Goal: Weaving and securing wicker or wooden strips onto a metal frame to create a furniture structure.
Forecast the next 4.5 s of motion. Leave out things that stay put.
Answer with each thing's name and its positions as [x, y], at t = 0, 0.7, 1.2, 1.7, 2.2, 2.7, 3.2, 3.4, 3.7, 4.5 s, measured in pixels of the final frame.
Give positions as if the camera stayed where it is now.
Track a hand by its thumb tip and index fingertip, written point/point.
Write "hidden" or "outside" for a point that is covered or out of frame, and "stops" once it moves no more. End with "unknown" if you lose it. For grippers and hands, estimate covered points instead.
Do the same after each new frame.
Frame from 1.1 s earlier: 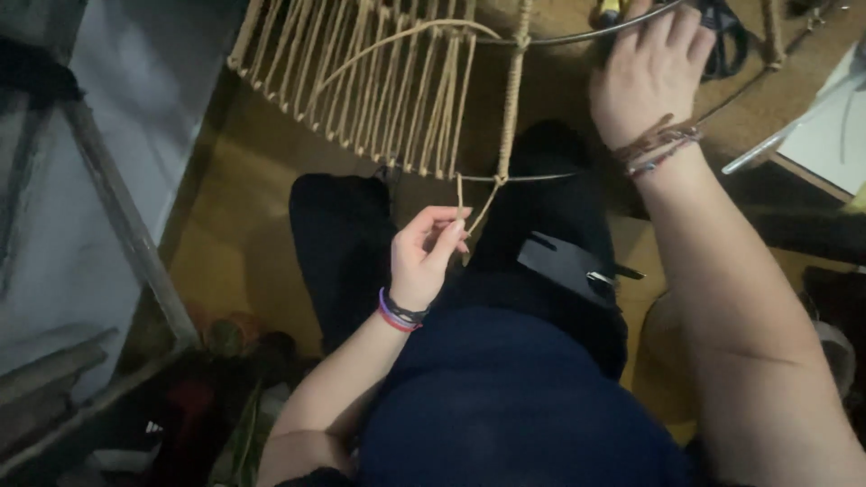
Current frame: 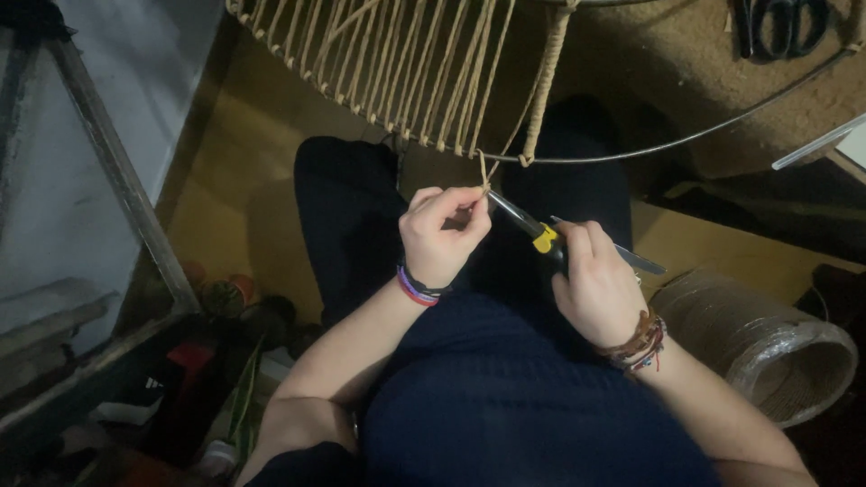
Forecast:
yellow and black needle-nose pliers: [544, 239] [541, 241] [546, 237] [546, 232] [546, 217] [537, 233] [553, 261] [573, 268] [572, 261] [560, 274]
loose tan wicker strand: [506, 146] [503, 145] [503, 144] [540, 168] [544, 166] [543, 161] [582, 129] stops
left hand: [484, 198]/[482, 192] [482, 196]/[481, 192] [487, 195]/[487, 188] [476, 188]/[490, 189] [483, 201]/[492, 193] [481, 201]/[489, 189] [524, 248]/[515, 207] [526, 263]/[496, 248] [523, 259]/[492, 247] [503, 257]/[485, 255]
right hand: [563, 273]/[557, 230] [562, 274]/[558, 234] [566, 262]/[560, 230] [573, 246]/[565, 212] [571, 216]/[562, 194] [562, 267]/[543, 268] [585, 289]/[555, 274] [611, 294]/[583, 285] [610, 285]/[583, 282] [597, 295]/[541, 274]

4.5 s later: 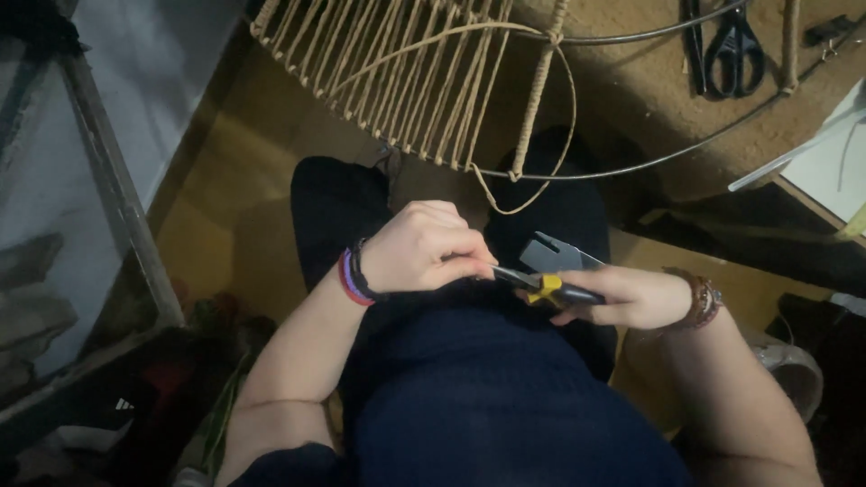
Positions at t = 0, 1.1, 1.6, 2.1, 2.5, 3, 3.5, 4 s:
yellow and black needle-nose pliers: [548, 287] outside [633, 11] stops
loose tan wicker strand: [567, 146] [557, 163] [552, 154] [548, 152] [539, 155] [548, 155] [536, 160] [488, 199]
small black thread snips: [694, 49] [694, 49] [694, 49] [694, 49] [694, 49] outside [571, 233] [476, 233]
left hand: [496, 268]/[480, 267] [476, 205]/[486, 209] [467, 214]/[478, 203] [469, 225]/[477, 199] [460, 214]/[471, 202] [458, 215]/[470, 213] [466, 223]/[471, 202] [452, 225]/[459, 200]
right hand: [583, 309]/[531, 288] [631, 29]/outside [686, 42]/[703, 25] [695, 46]/[705, 25] [712, 39]/[729, 20] [733, 42]/[734, 35] [610, 252]/[597, 242] [544, 251]/[518, 237]

